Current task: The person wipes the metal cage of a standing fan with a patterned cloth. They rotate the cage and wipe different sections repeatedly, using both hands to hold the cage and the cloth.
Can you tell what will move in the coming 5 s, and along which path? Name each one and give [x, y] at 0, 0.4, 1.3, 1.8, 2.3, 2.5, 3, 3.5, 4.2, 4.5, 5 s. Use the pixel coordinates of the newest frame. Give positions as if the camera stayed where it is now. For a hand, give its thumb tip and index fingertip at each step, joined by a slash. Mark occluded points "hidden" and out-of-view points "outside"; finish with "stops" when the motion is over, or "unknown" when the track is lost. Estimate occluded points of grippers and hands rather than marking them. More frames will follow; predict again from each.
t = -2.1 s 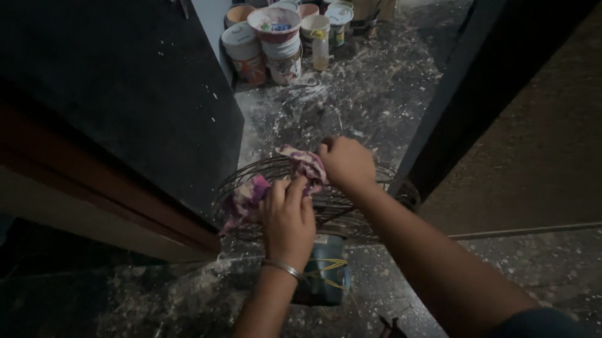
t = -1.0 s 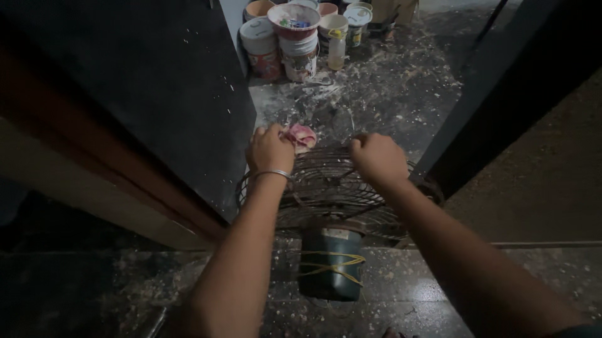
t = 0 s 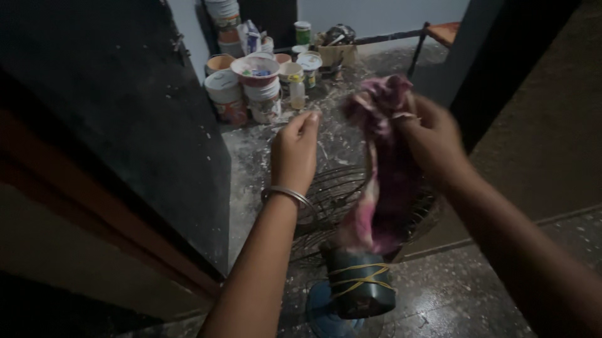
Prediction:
pink and purple patterned cloth: [384, 160] [381, 163] [368, 164] [306, 166] [310, 168] [329, 167] [384, 162] [333, 170] [331, 171] [376, 169] [345, 165]
standing fan with metal cage: [348, 223] [348, 204] [359, 202] [335, 201] [328, 203] [334, 202] [351, 197] [352, 209] [345, 208] stops
left hand: [315, 117]/[315, 118] [308, 155]/[305, 161] [302, 159]/[306, 168] [293, 162]/[296, 181] [295, 161]/[297, 176] [295, 162]/[298, 177] [292, 164]/[299, 169] [293, 170]/[294, 179] [294, 169]/[296, 181] [289, 165]/[296, 168] [288, 168]/[294, 171]
right hand: [397, 122]/[390, 110] [379, 172]/[383, 160] [378, 170]/[370, 156] [321, 197]/[311, 183] [325, 189]/[313, 177] [350, 188]/[335, 171] [403, 176]/[394, 164] [345, 189]/[337, 182] [351, 182]/[346, 177] [388, 176]/[387, 171] [350, 177]/[346, 174]

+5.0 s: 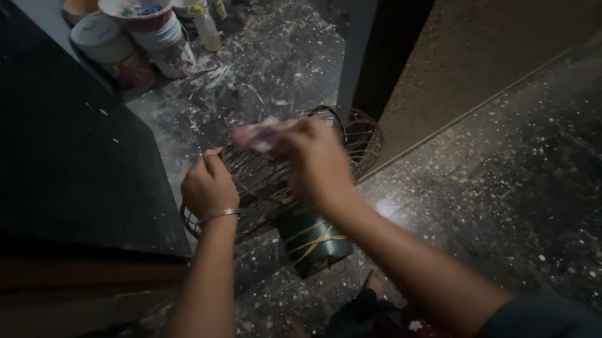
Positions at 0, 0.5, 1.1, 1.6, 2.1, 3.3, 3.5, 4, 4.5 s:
pink and purple patterned cloth: [273, 139] [269, 149] [337, 187] [273, 141] [224, 102] [346, 111] [373, 91] [388, 120] [396, 73]
standing fan with metal cage: [284, 183] [292, 181] [284, 185] [300, 197] stops
left hand: [210, 155]/[219, 154] [218, 157]/[223, 161] [216, 118]/[224, 129] [177, 63]/[192, 66] [185, 4]/outside [238, 30]/[240, 14] [206, 49]/[216, 28] [386, 26]/outside [168, 52]/[183, 16]
right hand: [282, 153]/[277, 149] [299, 163]/[290, 153] [332, 138]/[331, 133] [285, 111]/[285, 87] [253, 22]/outside outside outside outside outside

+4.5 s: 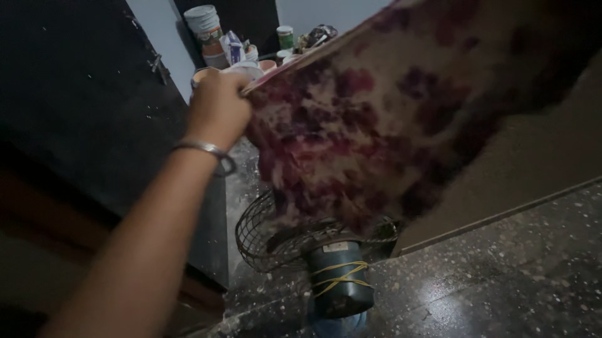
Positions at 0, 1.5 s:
pink and purple patterned cloth: [390, 122] [336, 149]
left hand: [243, 93]/[257, 76] [196, 182]/[197, 183]
right hand: [440, 49]/[438, 36] [443, 78]/[432, 75]

